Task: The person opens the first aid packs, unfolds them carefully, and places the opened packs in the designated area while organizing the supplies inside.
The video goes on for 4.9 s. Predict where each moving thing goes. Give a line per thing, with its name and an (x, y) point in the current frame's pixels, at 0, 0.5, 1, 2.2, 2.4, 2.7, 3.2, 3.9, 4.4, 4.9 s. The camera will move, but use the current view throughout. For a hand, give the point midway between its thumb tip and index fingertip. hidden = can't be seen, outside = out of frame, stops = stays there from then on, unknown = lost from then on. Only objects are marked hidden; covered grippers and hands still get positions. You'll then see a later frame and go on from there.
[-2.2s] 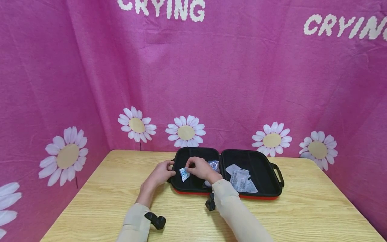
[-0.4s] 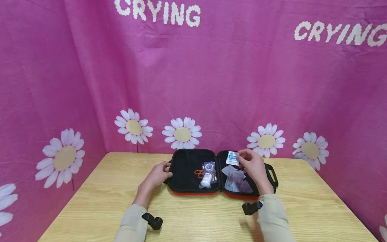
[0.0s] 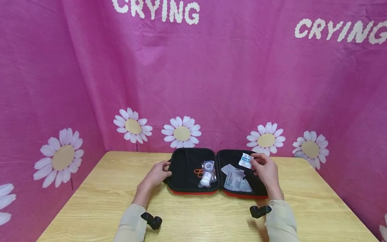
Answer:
small white and blue wipe packet: (246, 161) (258, 165) (257, 173) (247, 180) (247, 181) (247, 181) (247, 181) hidden hidden hidden
right hand: (250, 156) (262, 160) (262, 167) (252, 174) (252, 174) (252, 172) (248, 166) (225, 170) (220, 176) (219, 176)

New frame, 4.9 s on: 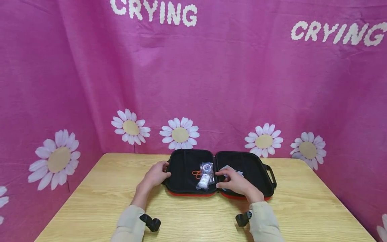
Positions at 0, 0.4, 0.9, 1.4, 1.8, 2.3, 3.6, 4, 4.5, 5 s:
wrapped white gauze roll: (204, 181) (204, 181) (204, 181) (204, 179) (200, 176) (185, 169) (187, 179) (189, 179) (192, 180) (196, 181)
left hand: (173, 166) (186, 161) (207, 172) (208, 176) (203, 173) (189, 167) (191, 177) (191, 177) (189, 176) (198, 170)

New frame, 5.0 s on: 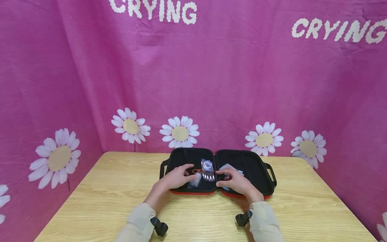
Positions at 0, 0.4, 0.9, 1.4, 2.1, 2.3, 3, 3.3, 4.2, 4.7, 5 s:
small wrapped medical tape roll: (207, 165) (207, 165) (207, 165) (207, 165) (208, 164) (207, 164) (203, 162) (194, 165) (184, 171) (184, 171) (190, 172)
left hand: (198, 169) (197, 169) (199, 163) (205, 161) (212, 162) (211, 163) (208, 162) (200, 165) (189, 172) (187, 172) (190, 174)

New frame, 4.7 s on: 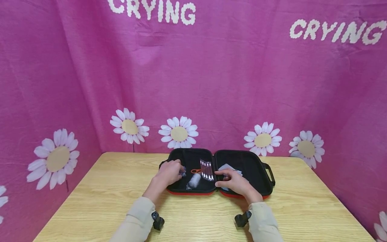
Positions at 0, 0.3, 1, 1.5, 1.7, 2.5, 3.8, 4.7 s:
small wrapped medical tape roll: (183, 171) (189, 173) (193, 172) (193, 172) (196, 172) stops
left hand: (186, 172) (189, 174) (190, 173) (193, 170) (196, 171) (192, 169) (199, 160) (207, 164)

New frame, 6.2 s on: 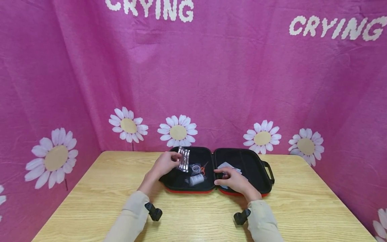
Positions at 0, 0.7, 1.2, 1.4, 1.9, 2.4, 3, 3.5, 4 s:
clear pack of iodine cotton swabs: (183, 159) (174, 164) (182, 168) (182, 168) (189, 170) (189, 168) (192, 167) (194, 165) (194, 165)
left hand: (184, 158) (176, 162) (186, 169) (188, 170) (191, 172) (188, 167) (188, 168) (186, 163) (198, 168)

